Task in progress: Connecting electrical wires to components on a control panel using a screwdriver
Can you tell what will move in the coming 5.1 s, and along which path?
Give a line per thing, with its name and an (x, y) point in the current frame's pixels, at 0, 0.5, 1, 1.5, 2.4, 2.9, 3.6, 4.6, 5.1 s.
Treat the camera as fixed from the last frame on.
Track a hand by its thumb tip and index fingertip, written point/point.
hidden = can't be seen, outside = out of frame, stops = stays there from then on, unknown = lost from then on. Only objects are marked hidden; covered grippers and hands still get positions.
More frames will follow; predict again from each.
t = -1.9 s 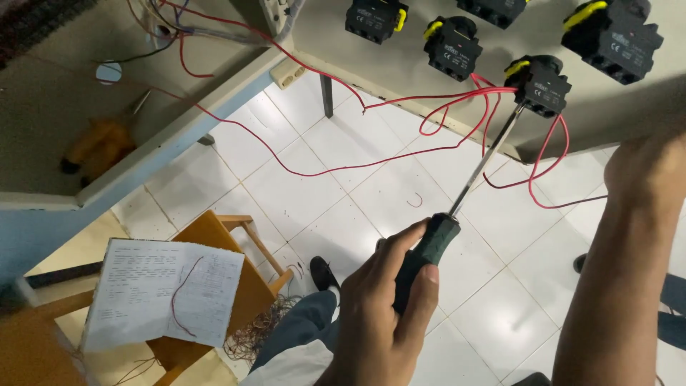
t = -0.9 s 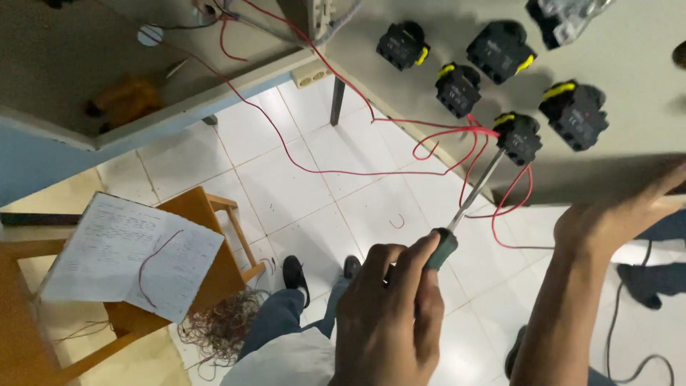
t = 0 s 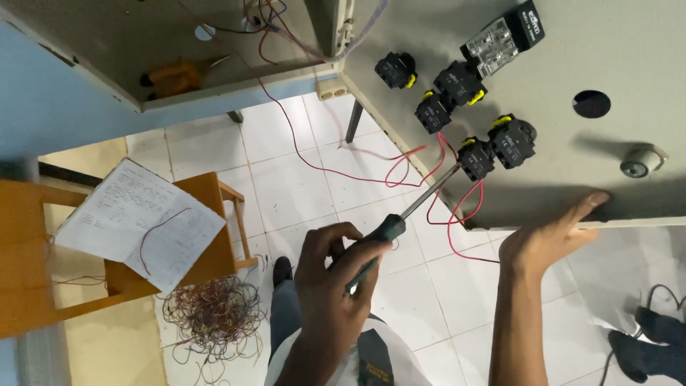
green-handled screwdriver: (399, 221) (400, 222) (395, 224) (315, 179) (335, 153) (319, 149) (270, 165) (249, 151) (275, 153)
long red wires: (391, 166) (391, 166) (391, 166) (391, 166) (326, 133) (290, 131) (276, 167) (303, 149) (310, 91)
grey control panel door with switches: (547, 96) (548, 97) (524, 101) (529, 107) (534, 116) (508, 84) stops
left hand: (378, 252)/(385, 242) (379, 260)/(375, 241) (382, 264)/(373, 250) (305, 198)/(294, 183) (320, 161)/(314, 148) (301, 164)/(300, 152) (265, 175)/(259, 160) (262, 164)/(244, 144) (300, 170)/(286, 159)
right hand: (605, 199)/(579, 220) (612, 195)/(587, 214) (612, 197)/(611, 189) (604, 203)/(592, 210) (607, 202)/(617, 176) (336, 189)/(339, 189) (326, 223)/(316, 231) (373, 206)/(369, 218) (320, 143)/(324, 147)

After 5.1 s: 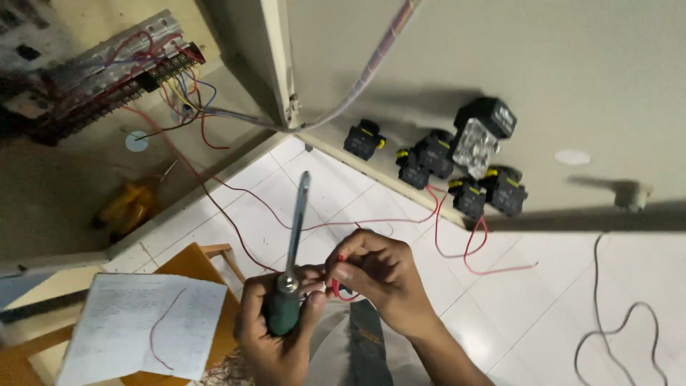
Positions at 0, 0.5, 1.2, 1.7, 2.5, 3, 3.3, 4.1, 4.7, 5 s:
green-handled screwdriver: (288, 281) (388, 244) (427, 214) (469, 199) (490, 205) (486, 200) (487, 194) (499, 191) (500, 190) (500, 196)
long red wires: (341, 287) (417, 248) (398, 216) (347, 220) (391, 205) (361, 182) (375, 162) (370, 151) (384, 153) (378, 160)
grey control panel door with switches: (498, 107) (498, 107) (498, 107) (498, 107) (487, 75) (495, 71) (490, 90) (478, 91) (490, 82) (490, 82)
left hand: (321, 290)/(300, 279) (409, 249)/(382, 249) (448, 216)/(412, 223) (418, 195)/(427, 190) (447, 203)/(457, 198) (433, 168)/(448, 184) (437, 158)/(449, 174) (457, 155)/(461, 175) (467, 166)/(484, 172) (463, 165)/(491, 164)
right hand: (335, 265)/(339, 263) (426, 233)/(427, 231) (448, 206)/(452, 197) (525, 263)/(485, 231) (561, 175)/(575, 163) (516, 182)/(529, 169) (521, 172)/(532, 165) (530, 174)/(547, 171) (492, 194)/(482, 183) (498, 194)/(484, 185)

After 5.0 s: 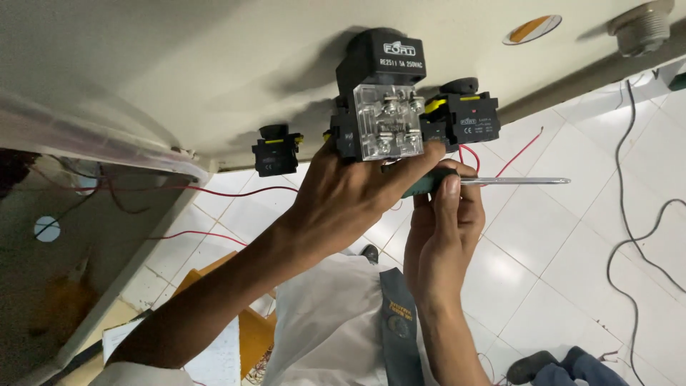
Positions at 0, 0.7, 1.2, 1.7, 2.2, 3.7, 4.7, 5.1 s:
green-handled screwdriver: (459, 180) (458, 169) (465, 178) (437, 290) (428, 269) (481, 239) (457, 245) (469, 245)
long red wires: (277, 189) (402, 167) (406, 153) (399, 164) (394, 161) (407, 153) (408, 160) (411, 160)
left hand: (403, 151)/(435, 146) (390, 171)/(407, 125) (406, 150)/(409, 133) (392, 150)/(387, 139) (390, 144)/(386, 143) (387, 130)/(374, 111) stops
right hand: (455, 179)/(437, 169) (458, 170)/(436, 161) (469, 185)/(447, 172) (421, 307)/(440, 289) (416, 290)/(433, 268) (489, 258)/(503, 250) (460, 284)/(491, 278) (474, 278)/(511, 263)

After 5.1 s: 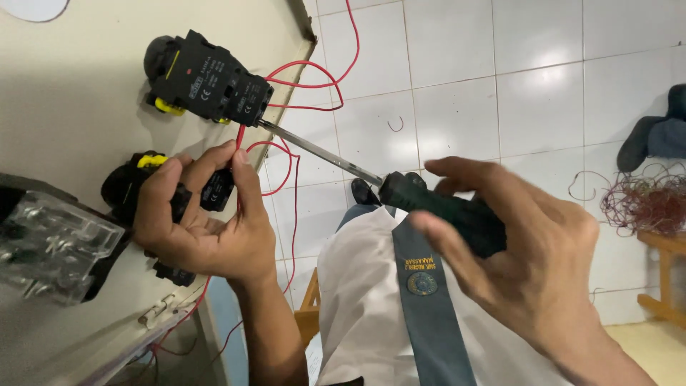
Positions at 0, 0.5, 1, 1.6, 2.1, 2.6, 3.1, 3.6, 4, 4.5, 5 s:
green-handled screwdriver: (386, 186) (392, 173) (386, 170) (383, 160) (398, 157) (393, 152) (388, 153) (376, 162) (384, 155) (392, 158) (390, 147)
long red wires: (277, 155) (279, 152) (269, 150) (251, 148) (253, 156) (254, 161) (253, 152) (257, 147) (259, 146) (257, 157) (254, 161)
left hand: (229, 148)/(177, 169) (232, 149)/(177, 168) (231, 148)/(175, 164) (221, 146)/(180, 154) (230, 148)/(202, 154) (235, 144)/(203, 149) (231, 138)/(203, 145) (227, 133)/(183, 137) (221, 133)/(174, 139) (225, 137)/(196, 140) (226, 137)/(189, 135)
right hand: (413, 212)/(439, 166) (418, 202)/(461, 177) (435, 204)/(462, 165) (441, 205)/(476, 151) (468, 192)/(478, 150) (454, 197)/(483, 159) (445, 198)/(473, 146) (442, 198)/(446, 168) (431, 197)/(460, 174) (435, 201)/(478, 175) (437, 197)/(471, 150)

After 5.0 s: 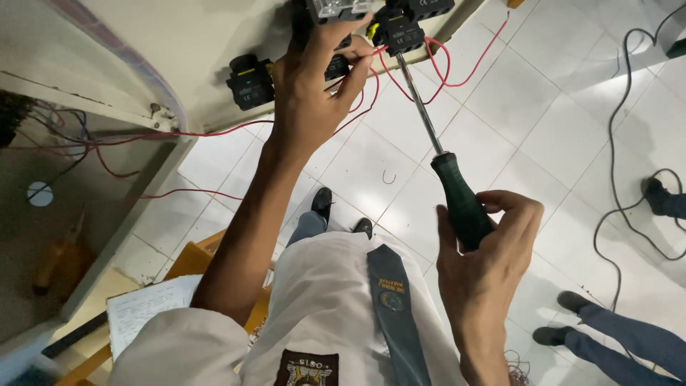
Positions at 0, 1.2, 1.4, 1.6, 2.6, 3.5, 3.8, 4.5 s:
green-handled screwdriver: (442, 157) (447, 169) (436, 165) (434, 165) (453, 166) (458, 166) (466, 162) (465, 172)
long red wires: (370, 80) (375, 94) (372, 88) (374, 87) (379, 93) (380, 100) (383, 98) (371, 107)
left hand: (364, 49)/(365, 22) (368, 64)/(357, 52) (367, 61)/(360, 44) (368, 57)/(360, 55) (377, 58)/(363, 40) (374, 64)/(361, 35) (373, 60)/(359, 42) (362, 76)/(344, 67)
right hand: (438, 214)/(489, 197) (454, 204)/(467, 206) (466, 189)/(440, 218) (460, 190)/(439, 215) (487, 191)/(463, 220) (485, 190)/(468, 215) (491, 182)/(476, 212) (468, 200)/(496, 213)

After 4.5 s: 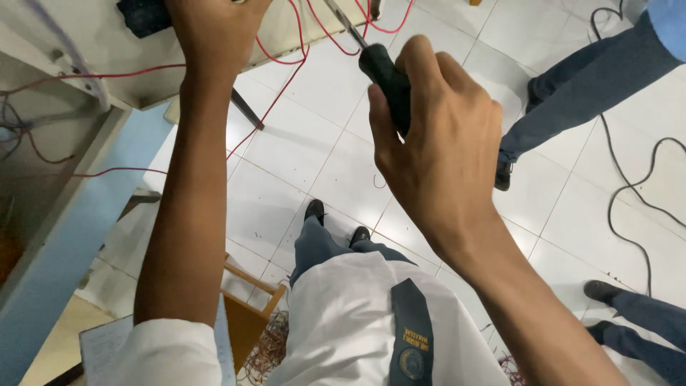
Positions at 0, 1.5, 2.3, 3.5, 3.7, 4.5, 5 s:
green-handled screwdriver: (368, 50) (393, 323) outside (253, 280) (276, 261) (287, 281) (332, 172)
long red wires: (295, 48) (292, 93) (292, 93) (292, 93) (292, 93) (292, 93) (316, 63)
right hand: (386, 93)/(414, 94) (389, 333)/(392, 335) outside (237, 224)/(228, 241) (254, 220)/(248, 232) (268, 255)/(263, 262) (302, 136)/(302, 134)

